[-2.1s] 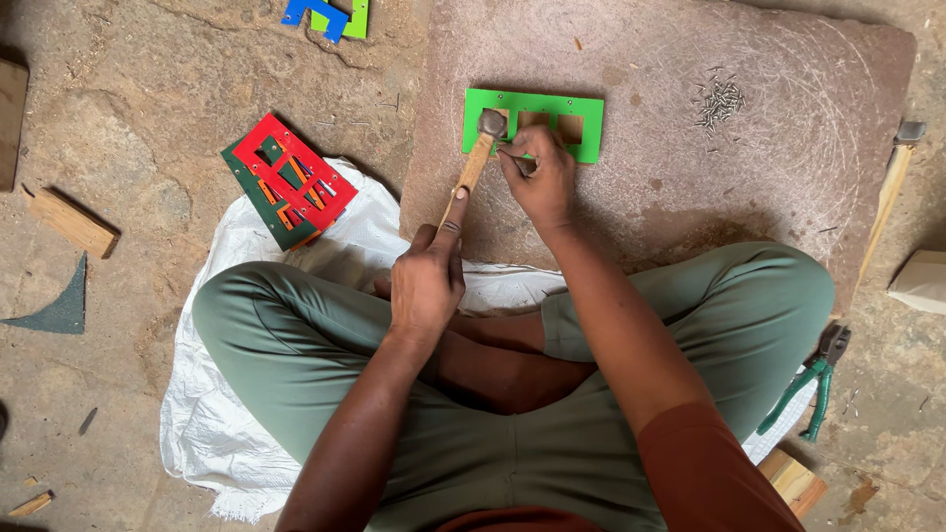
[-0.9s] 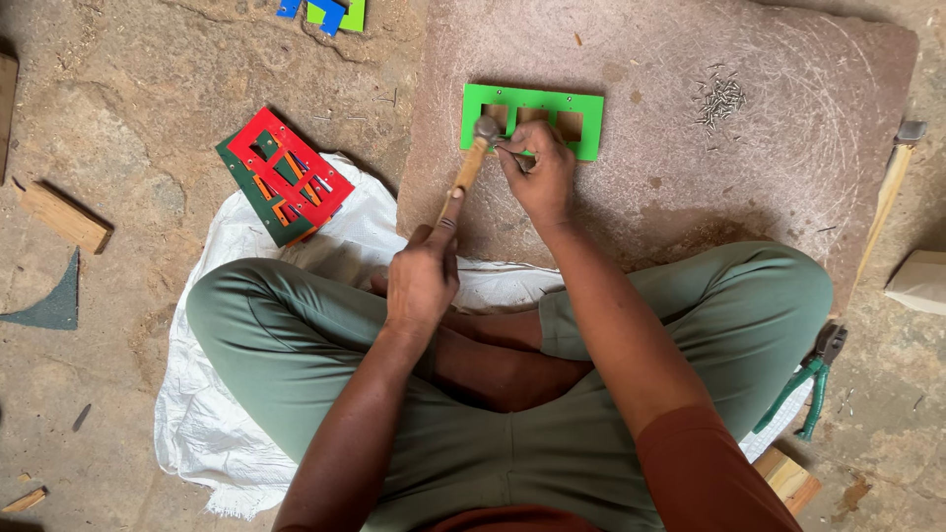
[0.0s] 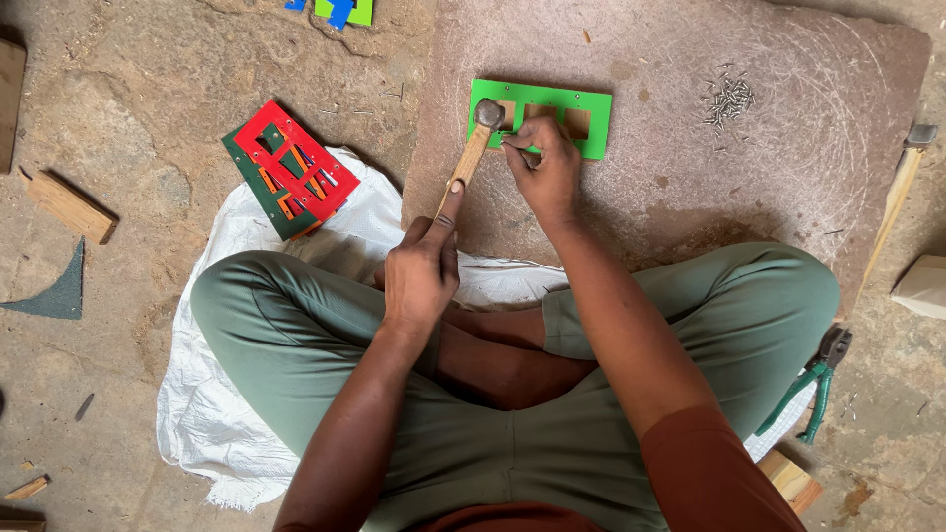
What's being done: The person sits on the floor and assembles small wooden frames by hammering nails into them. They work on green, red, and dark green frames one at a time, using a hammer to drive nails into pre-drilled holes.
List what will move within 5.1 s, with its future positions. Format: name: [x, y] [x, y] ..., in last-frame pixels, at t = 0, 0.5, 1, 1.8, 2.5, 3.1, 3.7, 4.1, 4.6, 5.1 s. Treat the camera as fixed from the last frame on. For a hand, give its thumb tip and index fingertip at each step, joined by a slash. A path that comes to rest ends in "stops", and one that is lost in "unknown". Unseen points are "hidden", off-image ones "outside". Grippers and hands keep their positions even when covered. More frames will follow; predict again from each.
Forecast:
wooden-handled hammer: [463, 173] [446, 210] [483, 185] [480, 188] [481, 160] [482, 163] [487, 151] [480, 165] [430, 244] [463, 171]
wooden frame with green three-window panel: [540, 118] [547, 107] [546, 106] [542, 110] [543, 106] [545, 103] [546, 104] [543, 97] [535, 148] [544, 140]
left hand: [447, 239]/[455, 186] [443, 273]/[440, 214] [472, 234]/[473, 191] [465, 235]/[474, 188] [463, 231]/[474, 168] [461, 232]/[478, 165] [464, 232]/[479, 168] [459, 244]/[473, 182] [431, 310]/[416, 258] [443, 251]/[448, 199]
right hand: [505, 144]/[525, 132] [508, 149]/[549, 60] [513, 144]/[551, 61] [511, 146]/[548, 67] [503, 141]/[551, 63] [507, 140]/[553, 61] [505, 140]/[557, 59] [508, 140]/[554, 58] [525, 142]/[530, 131] [510, 162]/[541, 121]

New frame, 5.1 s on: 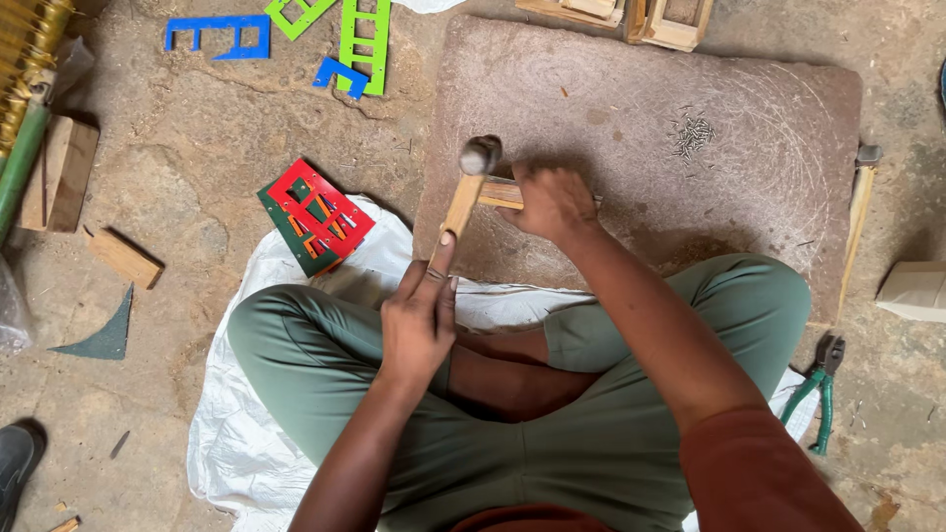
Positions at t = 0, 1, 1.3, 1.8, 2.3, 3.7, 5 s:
wooden-handled hammer: [458, 214] [462, 225] [429, 232] [434, 251] [425, 242] [430, 242] [442, 240]
wooden frame with green three-window panel: [532, 197] [533, 206] [527, 225] [512, 178] stops
left hand: [445, 285]/[446, 237] [449, 279]/[451, 229] [435, 287]/[420, 241] [437, 293]/[411, 245] [432, 275]/[408, 236] [438, 281]/[411, 243] [454, 285]/[423, 242]
right hand: [502, 214]/[528, 179] [509, 219]/[529, 193] [491, 249]/[502, 201] [564, 180]/[563, 153] [706, 159]/[714, 152] [537, 204]/[528, 199] [538, 205]/[542, 197]

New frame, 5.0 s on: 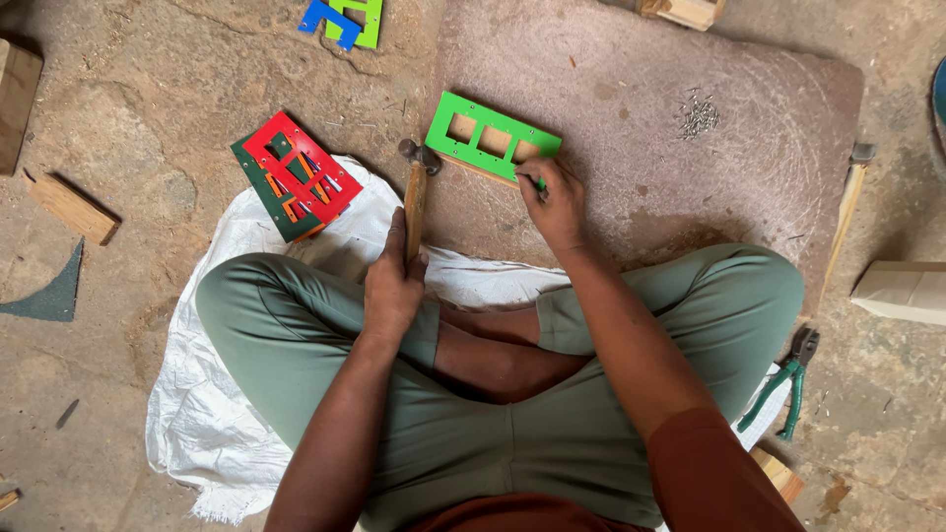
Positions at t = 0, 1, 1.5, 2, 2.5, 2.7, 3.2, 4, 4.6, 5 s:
wooden-handled hammer: [414, 207] [475, 203] [480, 201] [487, 204] [484, 198] [484, 205] [477, 201] [481, 199] [472, 205] [469, 203]
left hand: [424, 256]/[392, 207] [466, 265]/[464, 209] [466, 262]/[471, 207] [462, 264]/[482, 212] [457, 262]/[477, 210] [458, 263]/[479, 212] [453, 267]/[472, 211] [453, 267]/[473, 211] [451, 266]/[468, 211] [448, 268]/[461, 214]

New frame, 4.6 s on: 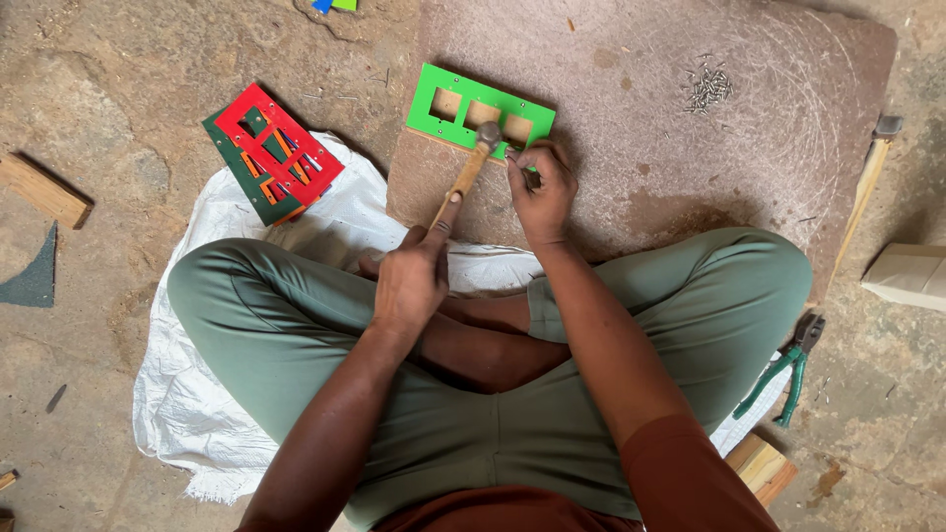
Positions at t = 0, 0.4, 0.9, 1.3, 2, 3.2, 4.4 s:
wooden-handled hammer: [461, 188] [457, 186] [458, 191] [480, 216] [488, 179] [483, 130] [478, 175]
wooden frame with green three-window panel: [482, 115] [482, 115] [492, 105] [486, 103] stops
left hand: [440, 252]/[457, 195] [437, 255]/[448, 199] [443, 258]/[449, 199] [466, 256]/[473, 225] [469, 237]/[482, 183] [455, 231]/[467, 168] [455, 241]/[477, 180]
right hand: [511, 159]/[522, 162] [509, 167]/[528, 142] [511, 155]/[548, 75] [513, 148]/[543, 73] stops

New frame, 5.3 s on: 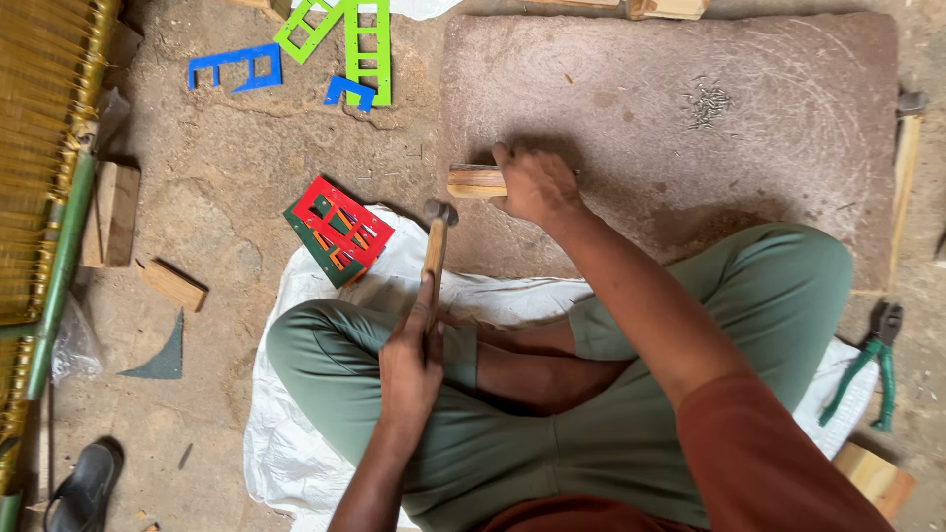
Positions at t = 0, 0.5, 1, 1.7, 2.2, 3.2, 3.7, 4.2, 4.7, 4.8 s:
wooden-handled hammer: [433, 266] [420, 207] [450, 245] [477, 248] [397, 306] [445, 294] [435, 273] [483, 276] [532, 254] [533, 254]
wooden frame with green three-window panel: [510, 182] [507, 177] [507, 178] [502, 189] [507, 217] [520, 241] [514, 230] [514, 232] [495, 204] [497, 208]
left hand: [439, 322]/[423, 272] [427, 266]/[415, 218] [455, 308]/[446, 256] [476, 311]/[467, 260] [418, 331]/[384, 293] [440, 351]/[421, 308] [437, 336]/[423, 288] [472, 343]/[472, 290] [513, 309]/[528, 259] [507, 310]/[523, 261]
right hand: [498, 207]/[505, 151] [494, 203]/[512, 160] [535, 192]/[553, 131] [548, 201]/[542, 173] [547, 247]/[568, 176] [520, 253]/[541, 208] [522, 253]/[546, 219] [547, 249]/[555, 208] [529, 226]/[539, 197] [529, 224]/[543, 196]

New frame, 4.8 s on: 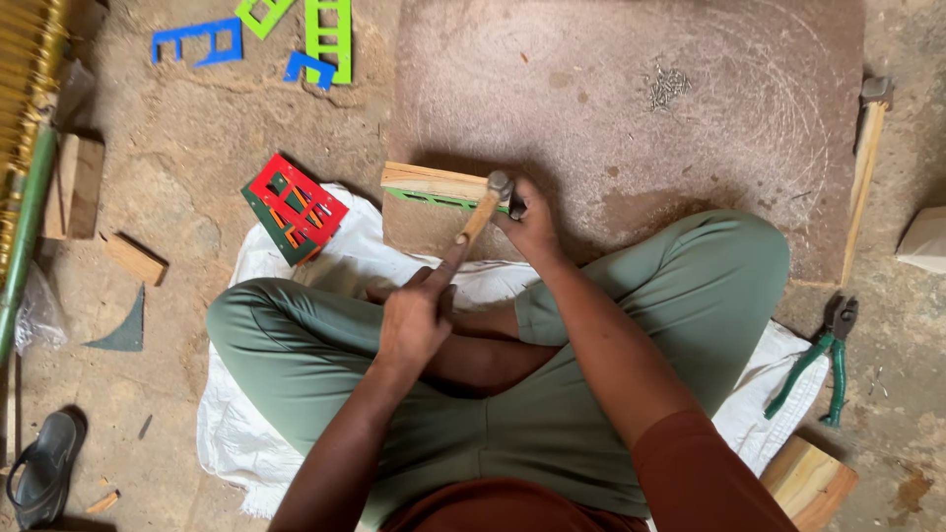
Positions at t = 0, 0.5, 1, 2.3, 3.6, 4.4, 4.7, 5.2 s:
wooden-handled hammer: [471, 231] [250, 306] [241, 312] [230, 309] [229, 295] [224, 292] [231, 272] [397, 266]
wooden frame with green three-window panel: [446, 188] [501, 143] [415, 38] stops
red three-window panel: [297, 201] [297, 201] [297, 201] [297, 201] [297, 201] [319, 187] [477, 158] [501, 163]
left hand: [446, 288]/[459, 237] [284, 347]/[240, 307] [277, 346]/[235, 315] [268, 338]/[229, 316] [253, 313]/[215, 287] [245, 309]/[210, 284] [264, 299]/[215, 267] [412, 298]/[384, 248]
right hand: [485, 207]/[498, 178] [559, 129]/[574, 117] [506, 102]/[517, 97] outside [534, 196]/[525, 162] [393, 221]/[360, 169] [532, 190]/[515, 138] [528, 194]/[513, 124]

